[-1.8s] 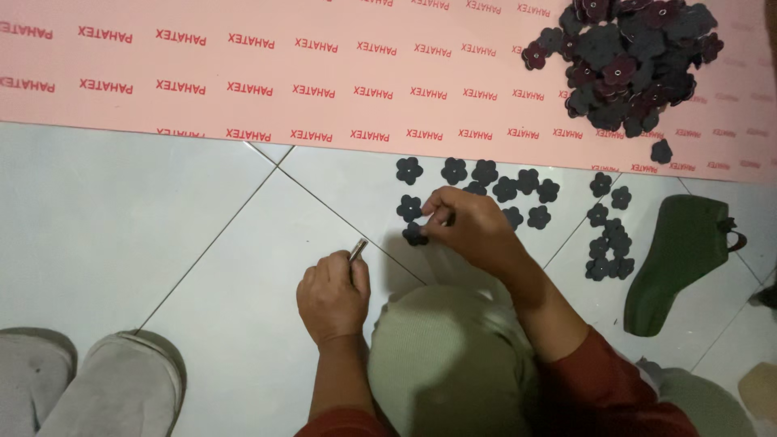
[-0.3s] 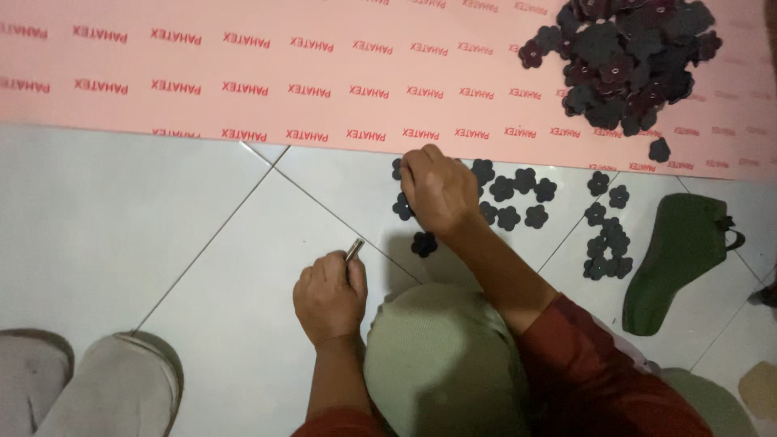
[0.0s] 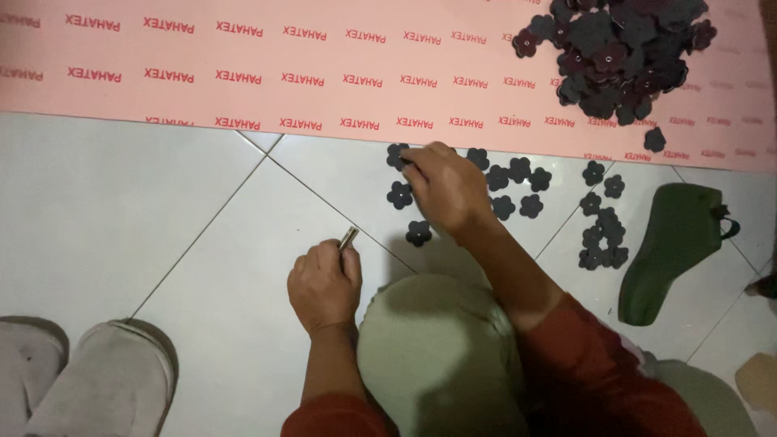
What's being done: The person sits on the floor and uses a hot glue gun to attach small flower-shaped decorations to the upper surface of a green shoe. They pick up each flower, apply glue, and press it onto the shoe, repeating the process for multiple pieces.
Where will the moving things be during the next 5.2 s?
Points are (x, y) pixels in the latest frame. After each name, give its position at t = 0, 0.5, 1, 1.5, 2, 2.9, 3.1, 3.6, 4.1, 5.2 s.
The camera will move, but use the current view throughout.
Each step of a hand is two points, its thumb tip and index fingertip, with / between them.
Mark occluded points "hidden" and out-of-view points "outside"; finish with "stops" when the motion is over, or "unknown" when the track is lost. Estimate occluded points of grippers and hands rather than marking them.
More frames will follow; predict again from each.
metal punch rod: (347, 240) (356, 241) (363, 238) (364, 237) (363, 237) (366, 236) (369, 235) (370, 235) (370, 237) (378, 242)
black flower cutout: (419, 233) (420, 226) (422, 203) stops
black flower cutout: hidden hidden hidden hidden hidden (643, 98) (643, 103) (608, 157) (534, 231) (530, 221)
left hand: (344, 249)/(338, 255) (354, 247)/(348, 251) (360, 244)/(355, 251) (363, 242)/(358, 247) (363, 244)/(357, 248) (369, 238)/(362, 245) (371, 234)/(363, 244) (374, 239)/(365, 248) (375, 239)/(366, 249) (385, 247)/(372, 259)
right hand: (408, 169)/(407, 163) (432, 226)/(437, 229) (467, 181)/(467, 178) (466, 170)/(468, 159) (481, 183)/(487, 172) (641, 99)/(663, 77) (644, 98)/(663, 81) (642, 162)/(636, 157) (571, 227)/(574, 220) (576, 298)/(591, 312)

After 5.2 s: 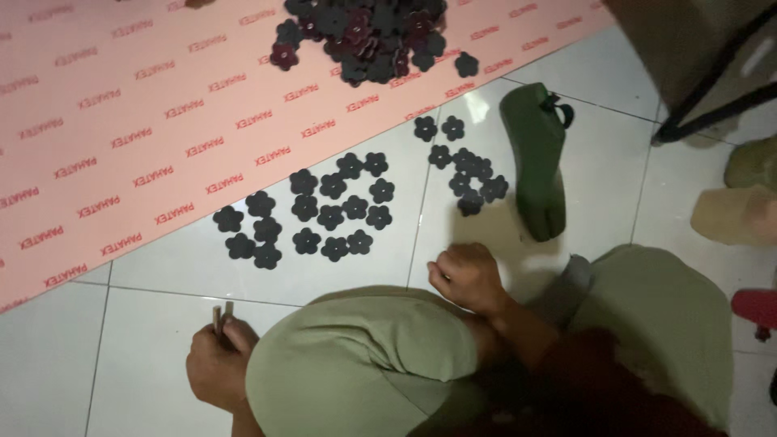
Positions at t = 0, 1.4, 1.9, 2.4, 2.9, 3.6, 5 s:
metal punch rod: (221, 319) (235, 333) (236, 336) (233, 329) (212, 242) (338, 136) (336, 141)
left hand: (229, 321)/(226, 336) (241, 330)/(236, 335) (241, 337)/(233, 341) (235, 335)/(229, 335) (236, 245)/(237, 236) (352, 138)/(349, 130) (351, 137)/(350, 133)
right hand: (432, 267)/(450, 274) (435, 267)/(453, 275) (434, 272)/(450, 279) (428, 264)/(448, 272) (436, 256)/(457, 264) (412, 190)/(401, 169) (385, 165)/(380, 140)

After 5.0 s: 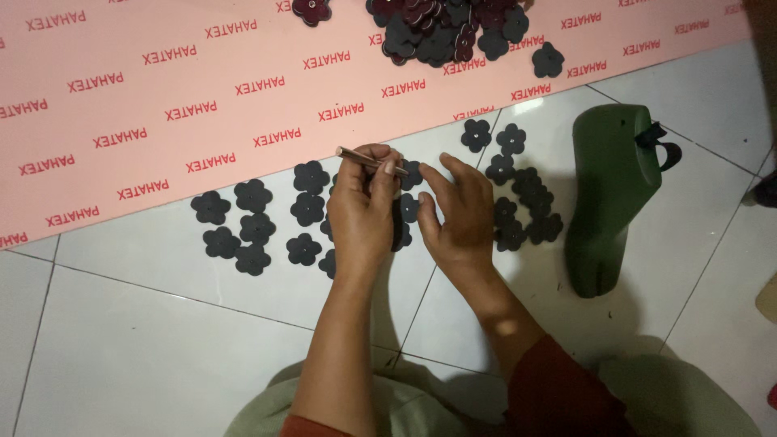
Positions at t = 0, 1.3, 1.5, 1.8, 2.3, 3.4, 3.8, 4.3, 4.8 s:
green shoe last with black strap: (608, 192) (601, 200) (627, 214) (518, 211) (560, 191) (526, 192) stops
metal punch rod: (368, 161) (420, 170) (421, 174) (430, 178) (446, 185) (326, 161) stops
left hand: (388, 162)/(387, 153) (419, 177)/(416, 165) (420, 181)/(416, 165) (413, 182)/(414, 159) (440, 191)/(445, 169) (343, 156)/(347, 153) (345, 156)/(349, 155) stops
right hand: (424, 197)/(425, 166) (562, 266)/(653, 210) (531, 306)/(673, 253) (479, 295)/(567, 228) (508, 263)/(594, 200) (497, 245)/(564, 202) stops

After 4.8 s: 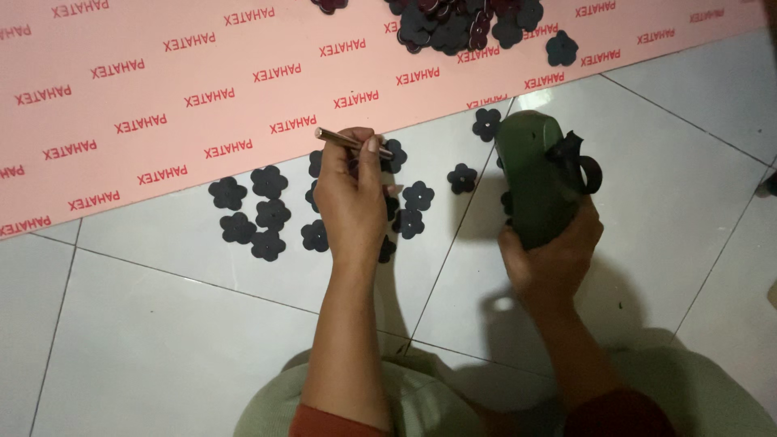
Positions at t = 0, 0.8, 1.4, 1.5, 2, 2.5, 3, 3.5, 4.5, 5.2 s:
green shoe last with black strap: (538, 182) (537, 183) (537, 182) (536, 180) (456, 189) (466, 178) (572, 242) (552, 220) (539, 221) (517, 225)
metal punch rod: (352, 143) (356, 145) (402, 149) (405, 148) (415, 151) (424, 154) (433, 157) (380, 147) (397, 150) (391, 150)
black flower cutout: (392, 155) (392, 155) hidden hidden hidden hidden (456, 168) (467, 171) stops
black flower cutout: (419, 195) (419, 195) (419, 195) (419, 195) (419, 195) (419, 195) (419, 195) (419, 195) (429, 173) (450, 171)
left hand: (371, 140)/(374, 140) (375, 141)/(378, 144) (402, 152)/(400, 142) (405, 155)/(401, 141) (397, 156)/(397, 138) (395, 144)/(393, 132) (444, 169)/(445, 153) (405, 163)/(386, 177) (420, 166)/(413, 167) (410, 150)/(411, 149)
right hand: (510, 233)/(580, 189) (510, 233)/(582, 190) (508, 236)/(577, 187) (509, 233)/(578, 179) (474, 261)/(513, 187) (459, 249)/(526, 179) (537, 296)/(594, 249) (525, 269)/(556, 220) (516, 269)/(553, 223) (506, 274)/(540, 216)

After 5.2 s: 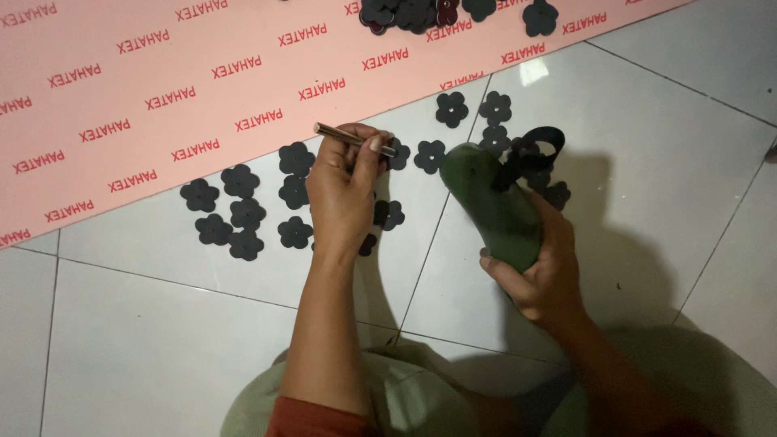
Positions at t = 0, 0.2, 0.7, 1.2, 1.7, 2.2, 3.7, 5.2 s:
green shoe last with black strap: (495, 209) (494, 208) (492, 207) (490, 209) (478, 190) (462, 189) (537, 157) (458, 182)
metal punch rod: (354, 140) (355, 139) (357, 139) (388, 143) hidden hidden (284, 164) hidden
left hand: (374, 138)/(376, 136) (375, 138)/(379, 138) (379, 141)/(379, 141) (400, 146)/(397, 142) (391, 147)/(390, 130) (399, 156)/(396, 142) (304, 159)/(310, 163) (389, 156)/(384, 150)
right hand: (486, 260)/(519, 198) (488, 260)/(526, 197) (483, 262)/(526, 197) (485, 263)/(519, 199) (475, 271)/(507, 181) (462, 262)/(504, 187) (513, 209)/(581, 156) (465, 259)/(516, 170)

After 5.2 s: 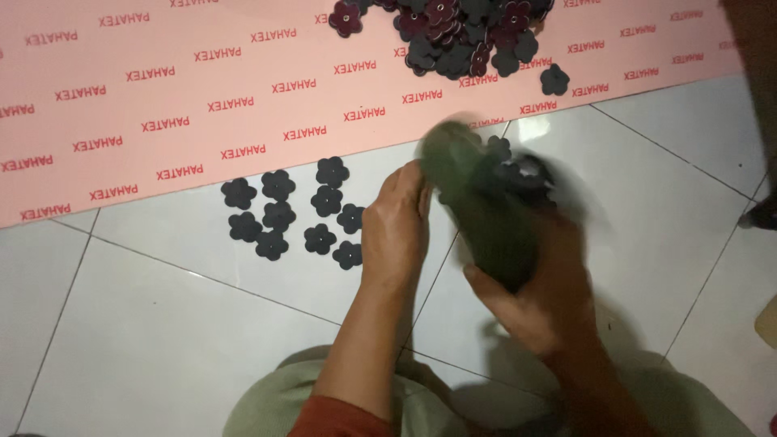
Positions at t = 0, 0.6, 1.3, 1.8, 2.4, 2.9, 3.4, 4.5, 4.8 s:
green shoe last with black strap: (486, 209) (543, 197) (541, 192) (541, 188) (540, 188) (540, 188) (541, 189) (436, 178) (495, 188)
metal punch rod: hidden (432, 172) (277, 163) (337, 151) (349, 151) (353, 152) (355, 152) (390, 148) (400, 146)
black flower cutout: (331, 171) (331, 171) (331, 171) (388, 163) (392, 164) (392, 164) (392, 164) hidden hidden
left hand: (427, 180)/(422, 175) (428, 179)/(422, 168) (290, 156)/(293, 161) (356, 148)/(358, 149) (368, 147)/(369, 145) (372, 150)/(373, 148) (375, 150)/(377, 152) (394, 163)/(387, 158) (396, 157)/(387, 148)
right hand: (485, 278)/(538, 203) (513, 260)/(568, 200) (514, 230)/(570, 182) (516, 230)/(573, 186) (515, 231)/(574, 188) (514, 230)/(575, 188) (514, 231)/(575, 188) (455, 253)/(486, 179) (426, 252)/(445, 185)

